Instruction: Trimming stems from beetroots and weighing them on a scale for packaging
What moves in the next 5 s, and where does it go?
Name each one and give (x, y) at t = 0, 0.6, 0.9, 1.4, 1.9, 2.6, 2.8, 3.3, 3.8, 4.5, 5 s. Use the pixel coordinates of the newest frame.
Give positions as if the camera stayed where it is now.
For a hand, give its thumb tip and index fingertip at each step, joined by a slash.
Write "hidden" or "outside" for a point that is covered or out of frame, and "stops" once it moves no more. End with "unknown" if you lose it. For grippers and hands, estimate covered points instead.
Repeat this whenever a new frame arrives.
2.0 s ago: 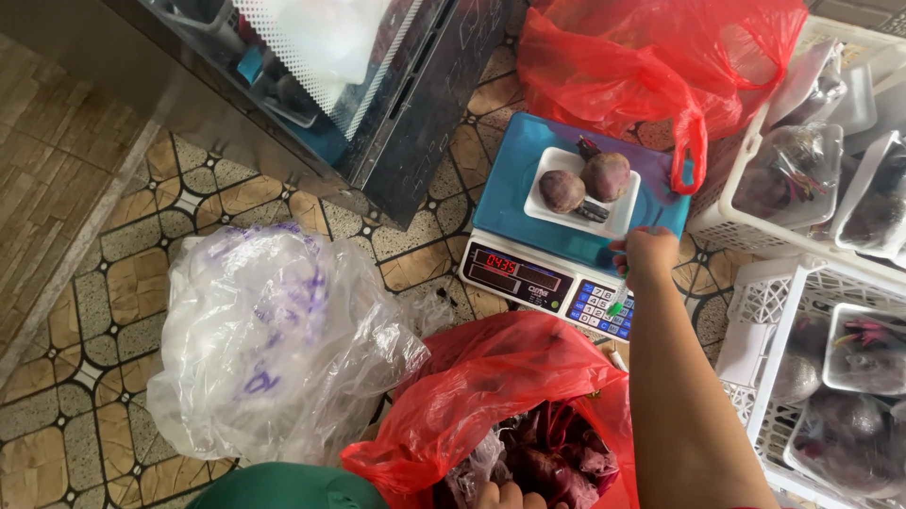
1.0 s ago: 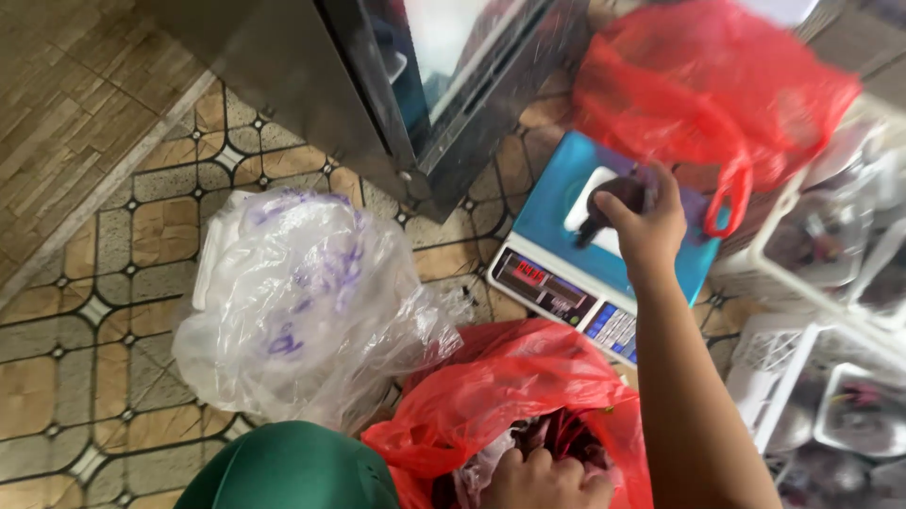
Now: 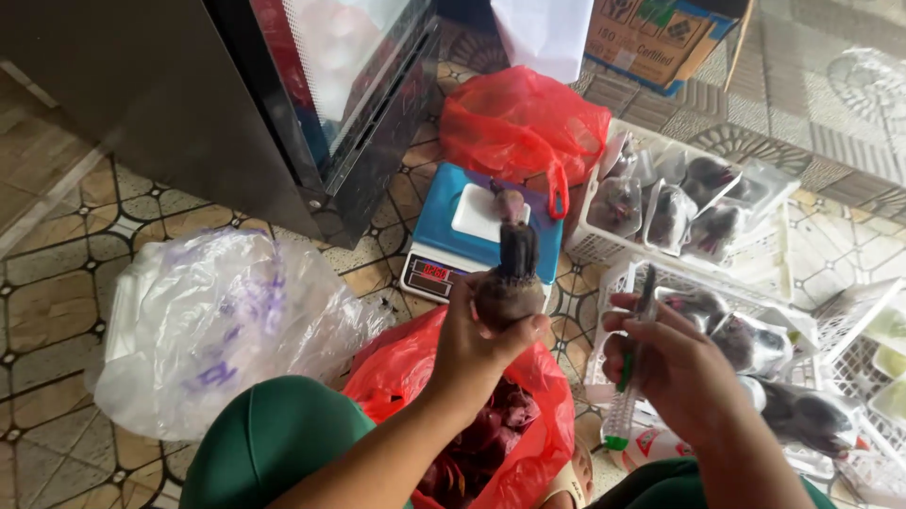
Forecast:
large beetroot with dark stems: (510, 293) (503, 307) (504, 310) (507, 314) (453, 313) (512, 356) (512, 359) (512, 365) (511, 368) (508, 376) (507, 378)
utility knife with green-tipped handle: (633, 353) (639, 335) (624, 337) (585, 343) (576, 327) (581, 374) (575, 373) (568, 372) (571, 375) stops
left hand: (538, 324)/(503, 288) (534, 337)/(490, 285) (539, 341)/(492, 287) (495, 306)/(519, 309) (438, 297)/(477, 302) (548, 387)/(526, 340) (544, 400)/(509, 323) (550, 405)/(518, 328) (547, 412)/(520, 329) (545, 423)/(525, 340) (538, 426)/(518, 341)
right hand: (629, 327)/(612, 302) (625, 326)/(599, 300) (606, 339)/(594, 298) (583, 344)/(557, 342) (589, 333)/(566, 341) (587, 379)/(577, 390) (580, 379)/(583, 391) (574, 380)/(568, 379) (574, 386)/(571, 379) (570, 396)/(569, 386) (567, 394)/(559, 381)

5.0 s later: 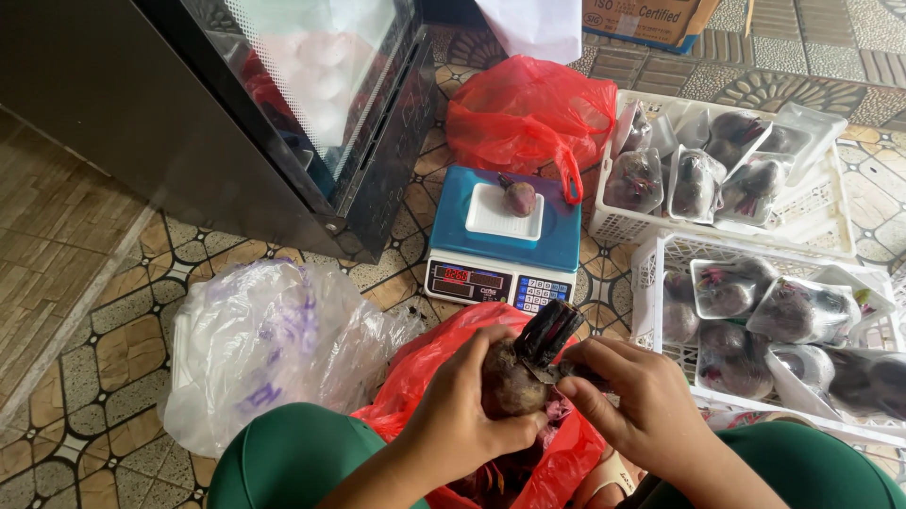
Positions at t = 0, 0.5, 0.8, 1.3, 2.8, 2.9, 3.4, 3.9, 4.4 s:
large beetroot with dark stems: (515, 375) (516, 371) (512, 370) (503, 365) (507, 363) (505, 366) (503, 363) (503, 360) (491, 370)
utility knife with green-tipped handle: (573, 373) (576, 367) (577, 372) (572, 379) (569, 363) (572, 365) (562, 365) (567, 361) (582, 393)
left hand: (540, 421)/(516, 338) (548, 415)/(521, 342) (534, 415)/(513, 337) (541, 410)/(507, 328) (532, 394)/(510, 324) (532, 402)/(494, 321) (536, 394)/(501, 325) (533, 390)/(502, 325) (496, 396)/(492, 350)
right hand: (567, 386)/(565, 374) (557, 376)/(581, 367) (584, 374)/(580, 386) (569, 389)/(574, 389) (561, 372)/(567, 368) (565, 373)/(568, 368) (551, 370)/(556, 368) (546, 366)/(562, 357) (581, 391)/(584, 415)

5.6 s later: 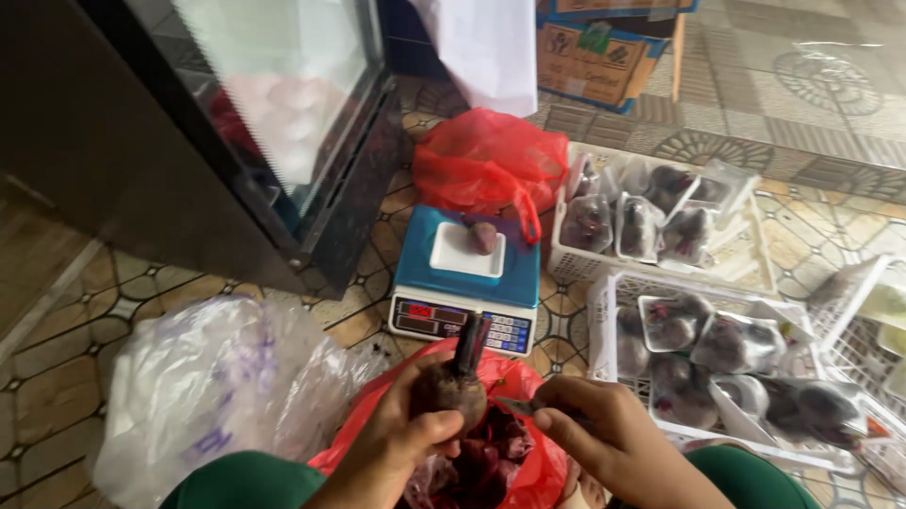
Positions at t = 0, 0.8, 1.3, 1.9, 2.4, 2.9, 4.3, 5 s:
large beetroot with dark stems: (449, 392) (453, 408) (453, 415) (454, 407) (457, 412) (459, 410) hidden hidden
utility knife with green-tipped handle: (541, 409) (525, 411) (525, 424) (516, 412) (516, 413) (516, 408) hidden hidden
left hand: (449, 418)/(455, 352) (479, 445)/(463, 375) (475, 455)/(466, 385) (476, 439)/(451, 367) (482, 448)/(464, 382) (486, 451)/(455, 374) unknown
right hand: (537, 413)/(537, 422) (513, 419)/(513, 413) (512, 430)/(512, 424) (498, 417)/(503, 411) (499, 419)/(505, 416) (506, 419)/(517, 408) unknown

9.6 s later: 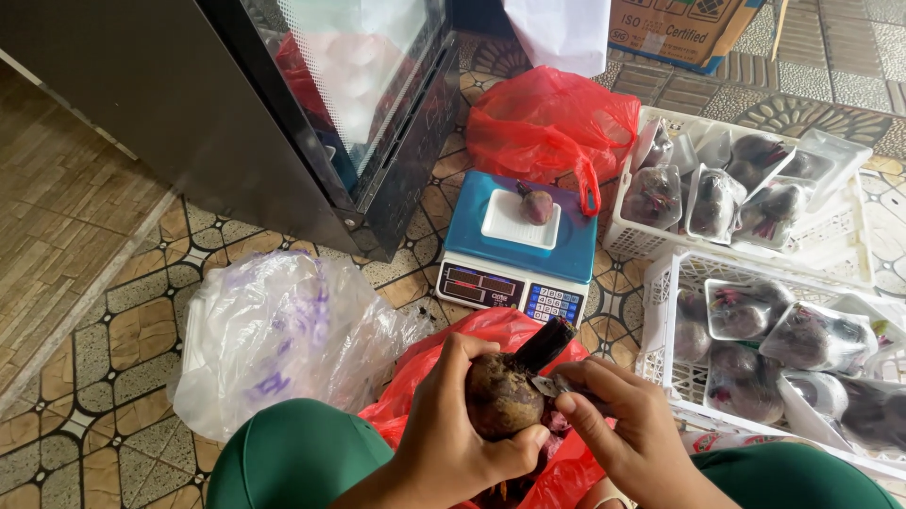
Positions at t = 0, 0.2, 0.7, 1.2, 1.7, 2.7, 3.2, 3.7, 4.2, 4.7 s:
utility knife with green-tipped handle: (572, 390) (572, 389) (589, 388) (580, 395) (587, 387) (584, 403) (585, 403) (583, 415) (584, 403) (579, 400)
left hand: (538, 434)/(498, 356) (536, 433)/(507, 366) (529, 421)/(490, 347) (519, 420)/(511, 352) (531, 425)/(509, 360) (534, 440)/(520, 363) (535, 435)/(514, 356) (516, 462)/(529, 378) (548, 434)/(521, 357) (548, 437)/(518, 360)
right hand: (563, 396)/(551, 379) (562, 394)/(550, 379) (576, 402)/(571, 384) (569, 402)/(563, 398) (560, 400)/(578, 381) (572, 411)/(565, 404) (569, 411)/(562, 398) (564, 429)/(565, 399) (564, 415)/(567, 397) (560, 410)/(562, 399)

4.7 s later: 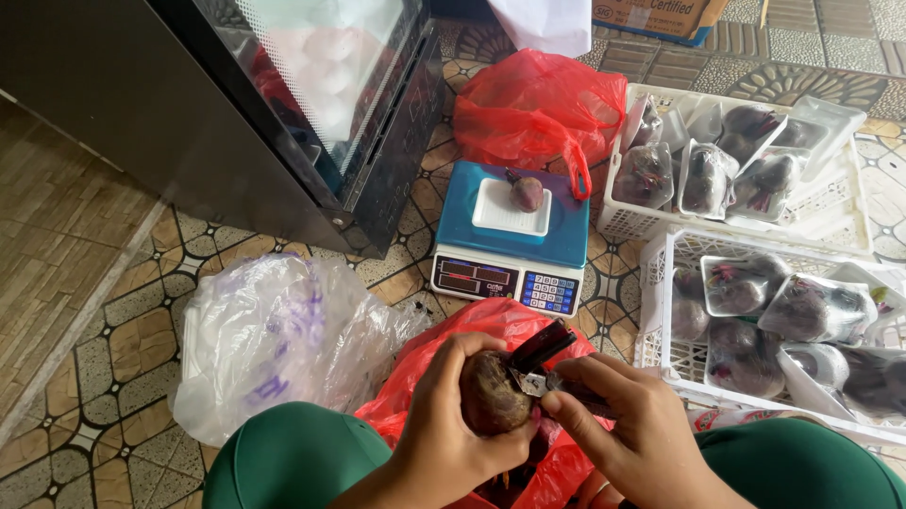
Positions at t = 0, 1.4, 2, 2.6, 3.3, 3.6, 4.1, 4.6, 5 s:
large beetroot with dark stems: (497, 389) (498, 382) (496, 378) (487, 370) (487, 365) (488, 366) (488, 366) (488, 367) (492, 373)
utility knife with green-tipped handle: (569, 387) (598, 378) (586, 395) (588, 390) (598, 377) (609, 356) (606, 357) (613, 354) (568, 380)
left hand: (537, 427)/(504, 351) (517, 422)/(503, 341) (511, 414)/(509, 350) (521, 402)/(494, 342) (520, 400)/(484, 330) (515, 395)/(485, 330) (512, 394)/(486, 331) (515, 397)/(488, 331) (524, 410)/(498, 337)
right hand: (549, 399)/(553, 388) (580, 385)/(581, 382) (567, 405)/(572, 403) (571, 398)/(572, 395) (582, 383)/(580, 380) (602, 355)/(593, 370) (600, 357)/(585, 366) (600, 358)/(595, 352) (554, 388)/(553, 380)

